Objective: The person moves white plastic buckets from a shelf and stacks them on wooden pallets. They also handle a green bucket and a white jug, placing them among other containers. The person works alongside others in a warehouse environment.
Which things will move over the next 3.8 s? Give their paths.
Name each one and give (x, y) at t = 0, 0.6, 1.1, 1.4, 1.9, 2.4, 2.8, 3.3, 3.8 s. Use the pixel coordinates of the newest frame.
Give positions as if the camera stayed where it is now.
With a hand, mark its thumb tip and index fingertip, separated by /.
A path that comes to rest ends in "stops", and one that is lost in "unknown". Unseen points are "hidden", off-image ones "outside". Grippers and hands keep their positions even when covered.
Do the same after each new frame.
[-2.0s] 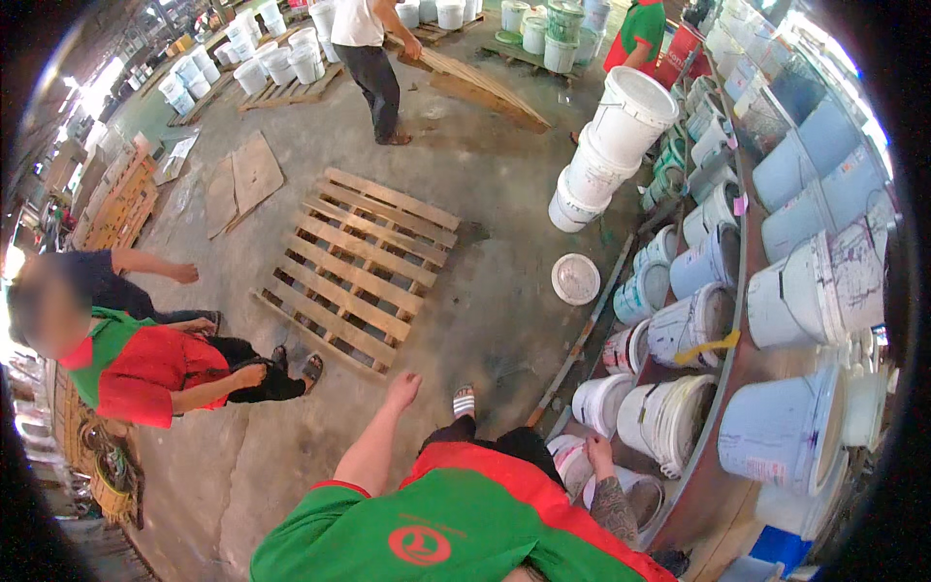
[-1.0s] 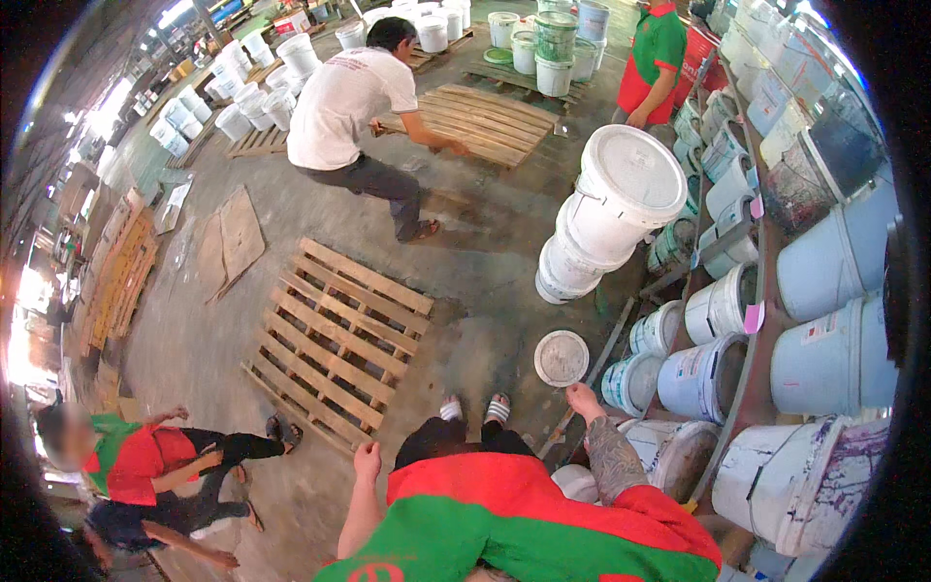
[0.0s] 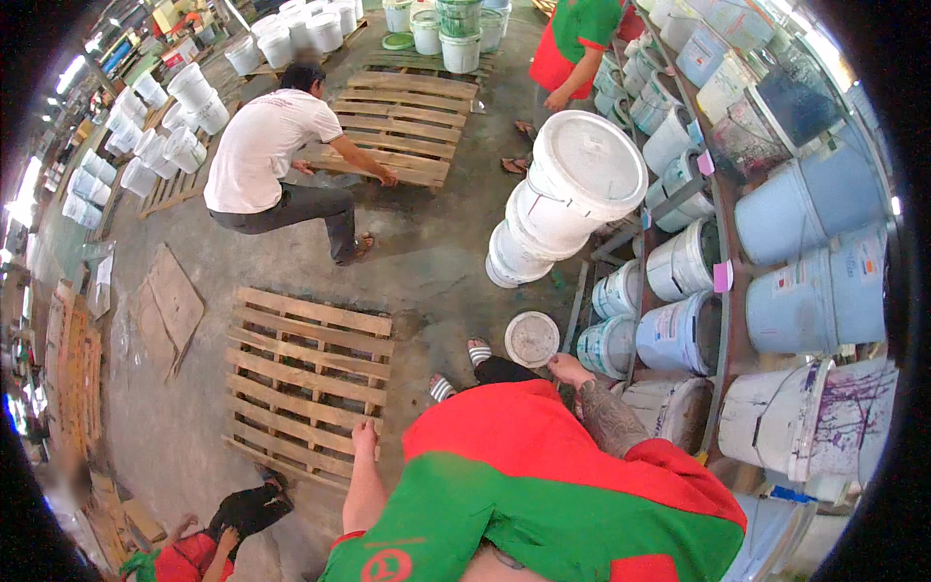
wooden slatted pallet: (307, 383) (307, 383) (307, 383) (307, 383) (307, 383) (307, 383) (307, 383) (336, 337) (342, 302)
left hand: (372, 419)/(374, 423) (388, 416)/(387, 420) (380, 424)/(379, 428) (391, 429)/(387, 433) (370, 493)/(370, 499) (325, 523)/(327, 526) (313, 527)/(314, 531) (298, 412)/(309, 415) (309, 367)/(314, 373)
right hand: (547, 365)/(550, 368) (550, 364)/(556, 371) (551, 363)/(555, 367) (544, 356)/(546, 357) (481, 332)/(481, 333) (403, 498)/(410, 493) (374, 505)/(379, 502) (375, 440)/(377, 442) (379, 392)/(382, 390)

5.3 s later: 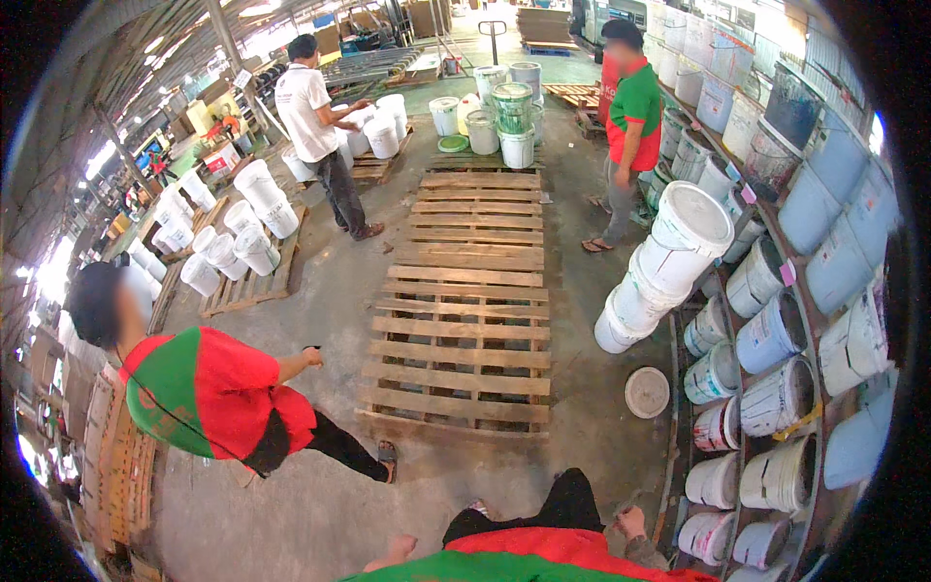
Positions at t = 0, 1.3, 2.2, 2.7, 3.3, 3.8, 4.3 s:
left hand: (415, 536)/(414, 542) (514, 407)/(513, 414) (526, 269)/(525, 280) (524, 212)/(524, 221) (569, 209)/(570, 215) (636, 226)/(639, 230) (628, 217)/(626, 224)
right hand: (615, 511)/(624, 514) (632, 330)/(638, 336) (625, 231)/(628, 235) (623, 201)/(626, 204) (589, 142)/(590, 144) (549, 161)/(549, 164) (571, 176)/(565, 182)

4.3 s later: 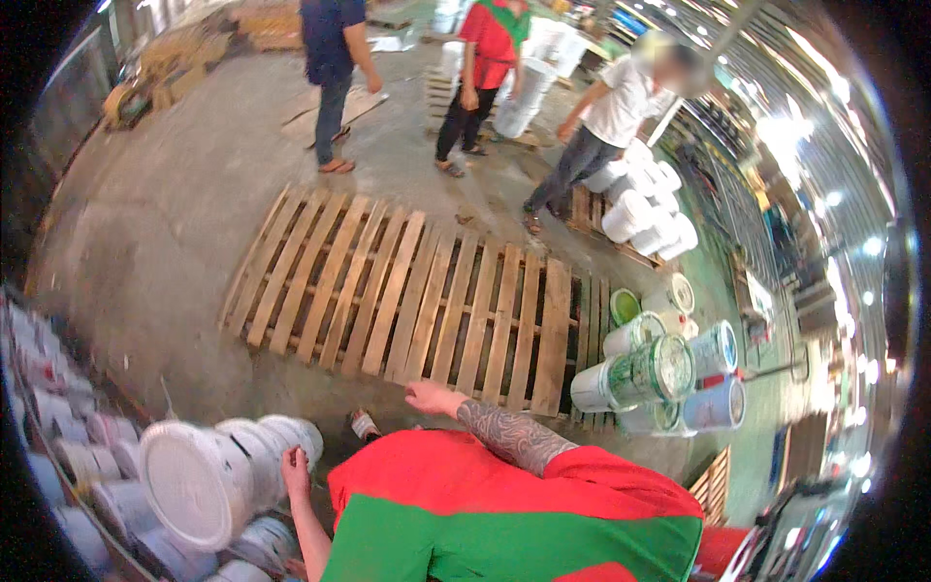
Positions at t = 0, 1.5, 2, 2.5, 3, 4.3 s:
left hand: (300, 451)/(300, 447) (198, 392)/(191, 397) (197, 391)/(189, 395) (199, 388)/(190, 393) (200, 392)/(191, 398) (431, 169)/(426, 173)
right hand: (409, 400)/(411, 392) (485, 436)/(487, 436) (498, 466)/(499, 467) (510, 475)/(510, 475) (510, 480)/(509, 481) (567, 255)/(566, 261)

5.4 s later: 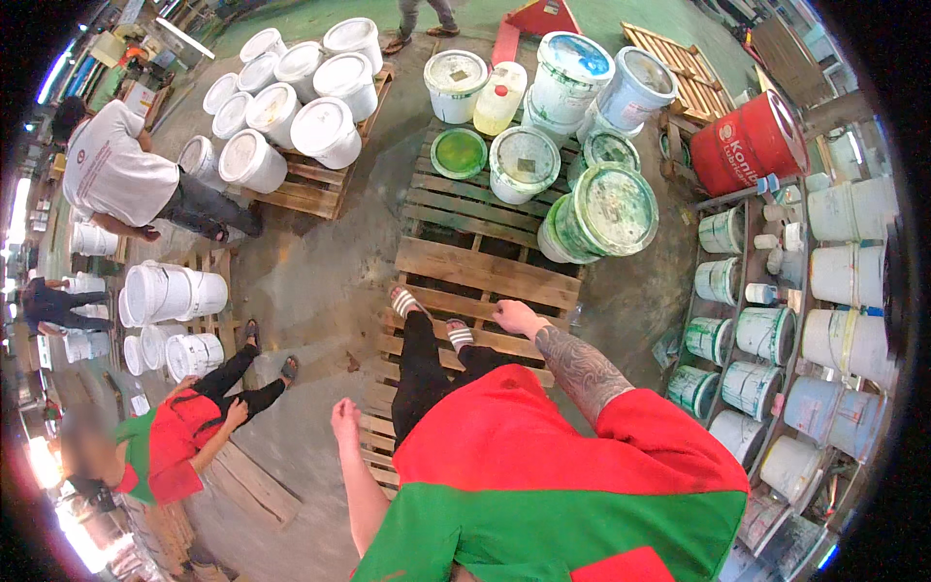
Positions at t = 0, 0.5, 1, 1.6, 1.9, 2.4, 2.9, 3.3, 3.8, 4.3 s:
green-stained bucket lid: (458, 153) (458, 153) (458, 153) (458, 153) (458, 153) (462, 160) (443, 168) (461, 67) (629, 51) (629, 51)
left hand: (348, 400)/(349, 400) (358, 392)/(363, 397) (312, 284)/(314, 288) (343, 298)/(346, 305) (354, 235)/(356, 241) (368, 302)/(370, 308) (373, 307)/(375, 313) (353, 262)/(352, 270) (350, 240)/(347, 249) (355, 249)/(354, 261)
right hand: (493, 315)/(500, 312) (526, 306)/(533, 307) (481, 192)/(485, 193) (500, 179)/(507, 185) (468, 153)/(473, 159) (476, 180)/(480, 185) (461, 175)/(471, 181) (494, 80)/(502, 88) (524, 93)/(525, 98) (520, 139)/(524, 145)

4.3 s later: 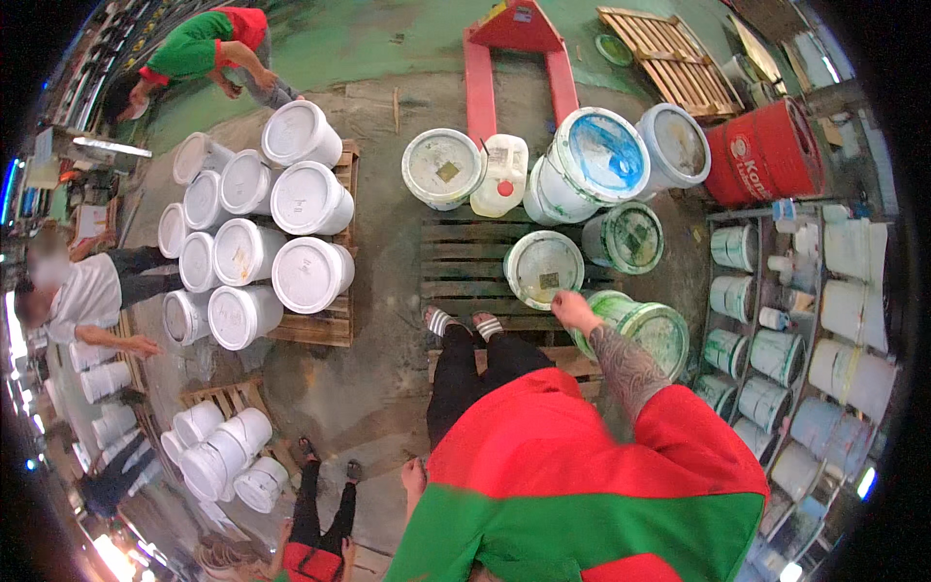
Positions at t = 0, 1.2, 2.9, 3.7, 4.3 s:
left hand: (416, 455)/(418, 460) (428, 441)/(435, 446) (454, 453)/(461, 451) (448, 456)/(452, 448) (457, 452)/(458, 440)
right hand: (553, 305)/(556, 304) (522, 188)/(520, 180) unknown

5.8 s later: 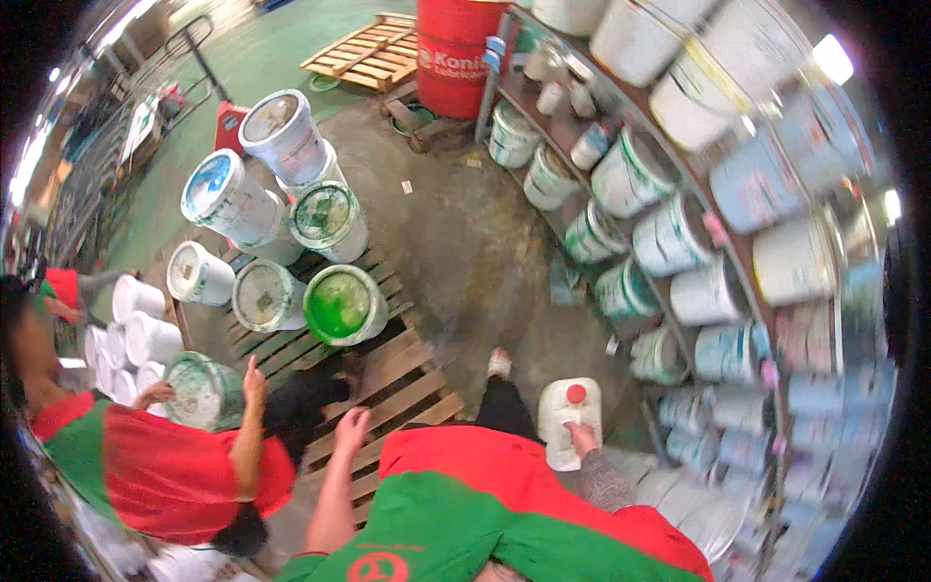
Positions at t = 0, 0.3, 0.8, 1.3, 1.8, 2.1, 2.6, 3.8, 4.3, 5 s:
white jug with red cap: (570, 422) (560, 279) (461, 116) (420, 91) (420, 101) stops
left hand: (368, 413)/(366, 410) (386, 422)/(385, 430) (381, 267)/(374, 275) (486, 230)/(491, 244) (443, 162)/(444, 176) (444, 147)/(446, 162) (490, 209)/(497, 218) (498, 325)/(504, 322) (422, 436)/(427, 432) (370, 472)/(378, 470)
right hand: (565, 424)/(565, 424) (560, 277)/(568, 289) (464, 106)/(470, 116) (420, 82)/(425, 89) (422, 93)/(422, 100) (425, 96)/(428, 100) (408, 95)/(410, 96) (342, 235)/(345, 234) (338, 270)/(341, 264) (354, 288)/(361, 283)

